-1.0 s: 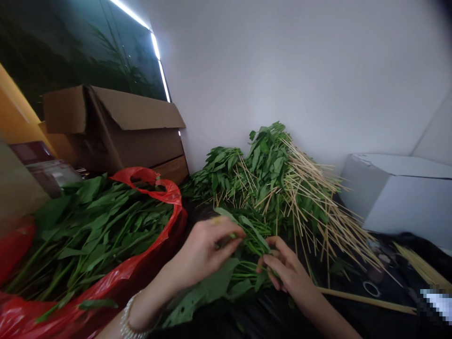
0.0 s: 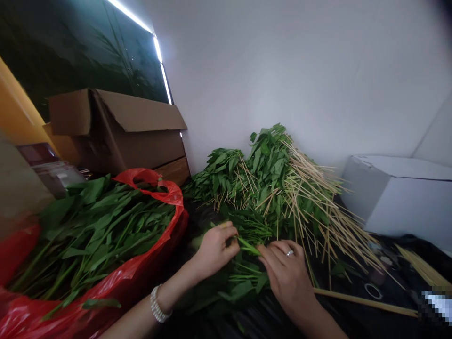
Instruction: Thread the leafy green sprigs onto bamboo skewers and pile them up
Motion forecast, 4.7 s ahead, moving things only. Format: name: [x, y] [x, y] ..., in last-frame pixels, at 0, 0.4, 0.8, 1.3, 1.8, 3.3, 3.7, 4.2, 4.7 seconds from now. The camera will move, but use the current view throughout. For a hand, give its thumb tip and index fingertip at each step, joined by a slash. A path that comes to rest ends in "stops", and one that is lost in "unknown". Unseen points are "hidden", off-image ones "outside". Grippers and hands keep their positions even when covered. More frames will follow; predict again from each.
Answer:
leafy green sprig: [239, 241] [238, 249] [246, 254] [243, 249] [242, 240] hidden hidden hidden hidden
leafy green sprig: hidden hidden hidden hidden hidden [242, 247] [249, 251] [247, 239] hidden
left hand: [233, 238]/[233, 246] [225, 219]/[226, 229] [248, 261]/[248, 257] [237, 252]/[236, 256] [208, 202]/[213, 212] [233, 211]/[230, 221] [251, 245]/[256, 244] [243, 236]/[248, 234] [219, 186]/[220, 181]
right hand: [265, 256]/[256, 250] [270, 257]/[258, 248] [268, 260]/[256, 250] [264, 258]/[257, 254] [270, 251]/[266, 251] [269, 245]/[261, 246] [265, 251]/[263, 246] [270, 246]/[263, 237] [278, 240]/[273, 235]

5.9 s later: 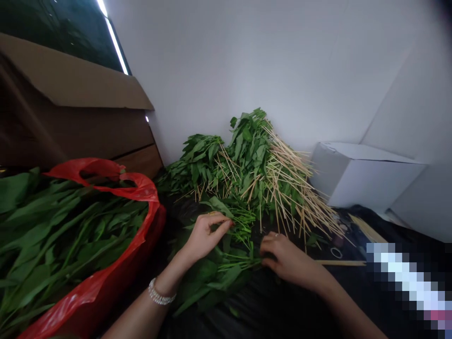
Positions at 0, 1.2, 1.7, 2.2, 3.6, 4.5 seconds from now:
leafy green sprig: [230, 271] [238, 230] [225, 230] [219, 238] [236, 236] [229, 235]
left hand: [232, 221]/[236, 225] [233, 230]/[238, 230] [214, 285]/[218, 293] unknown
right hand: [263, 257]/[262, 262] [261, 235]/[256, 234] [263, 228]/[260, 228] [258, 235]/[255, 234] [256, 237]/[249, 237] [257, 234]/[253, 238]

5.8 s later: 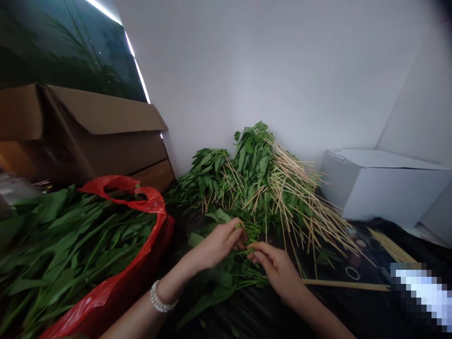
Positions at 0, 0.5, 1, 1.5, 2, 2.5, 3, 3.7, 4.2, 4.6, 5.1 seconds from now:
leafy green sprig: [237, 250] [212, 226] hidden hidden hidden hidden hidden hidden hidden hidden hidden
leafy green sprig: hidden [224, 289] [224, 289] [234, 228] [233, 232] [241, 247] [233, 249] [231, 227] [226, 234] hidden hidden
left hand: [242, 228]/[244, 237] [244, 228]/[237, 224] [222, 193]/[226, 193] [186, 194]/[209, 200] [237, 246]/[241, 243] [244, 251]/[248, 247] [218, 233]/[221, 236] [244, 294]/[251, 290] [255, 308]/[247, 296] [238, 255]/[241, 250] [226, 244]/[229, 249]
right hand: [255, 251]/[247, 249] [263, 266]/[261, 271] [267, 272]/[264, 279] [258, 246]/[257, 253] [256, 251]/[256, 258] [254, 253]/[257, 266] [251, 257]/[253, 270] [253, 253]/[253, 254] [256, 256]/[251, 255] [254, 261]/[248, 264] [255, 260]/[245, 255]

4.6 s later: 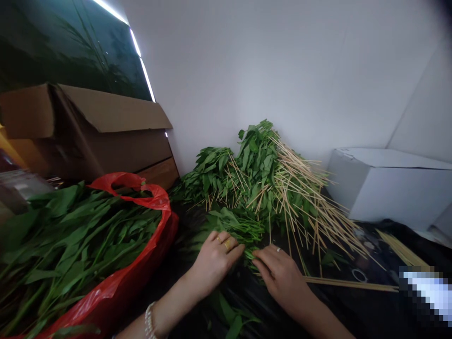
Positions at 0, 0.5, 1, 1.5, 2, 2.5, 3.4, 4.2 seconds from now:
leafy green sprig: [246, 254] [240, 250] [241, 253] [244, 252] [238, 247] [249, 250] hidden hidden
left hand: [243, 253]/[245, 248] [230, 241]/[233, 246] [241, 253]/[241, 247] [239, 253]/[242, 253] [217, 217]/[221, 223] [252, 258]/[250, 252] [231, 227]/[233, 232] [252, 255]/[253, 261]
right hand: [258, 260]/[253, 262] [260, 259]/[250, 253] [261, 258]/[251, 255] [260, 256]/[255, 259] [258, 253]/[259, 270] [258, 252]/[258, 268] [255, 261]/[254, 275] [259, 254]/[260, 268]

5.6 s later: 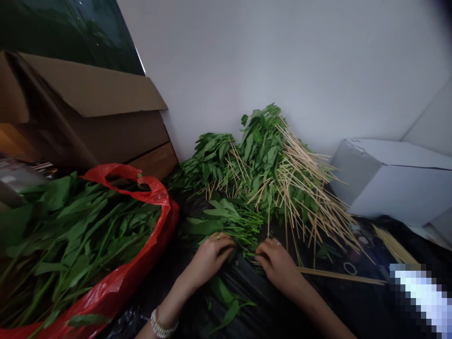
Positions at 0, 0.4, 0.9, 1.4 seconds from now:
left hand: [233, 249]/[239, 249] [232, 247]/[236, 250] [241, 251]/[243, 249] [241, 290]/[240, 277]
right hand: [260, 255]/[257, 259] [261, 242]/[258, 251] [252, 252]/[252, 251] [255, 252]/[251, 253]

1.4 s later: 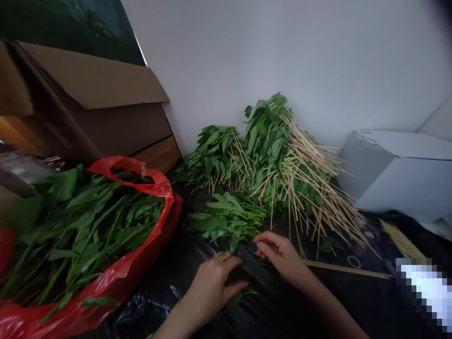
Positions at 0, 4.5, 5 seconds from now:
left hand: [243, 279]/[243, 268] [253, 297]/[275, 316] [229, 291]/[239, 279]
right hand: [258, 244]/[254, 245] [255, 260]/[251, 263] [281, 231]/[275, 228]

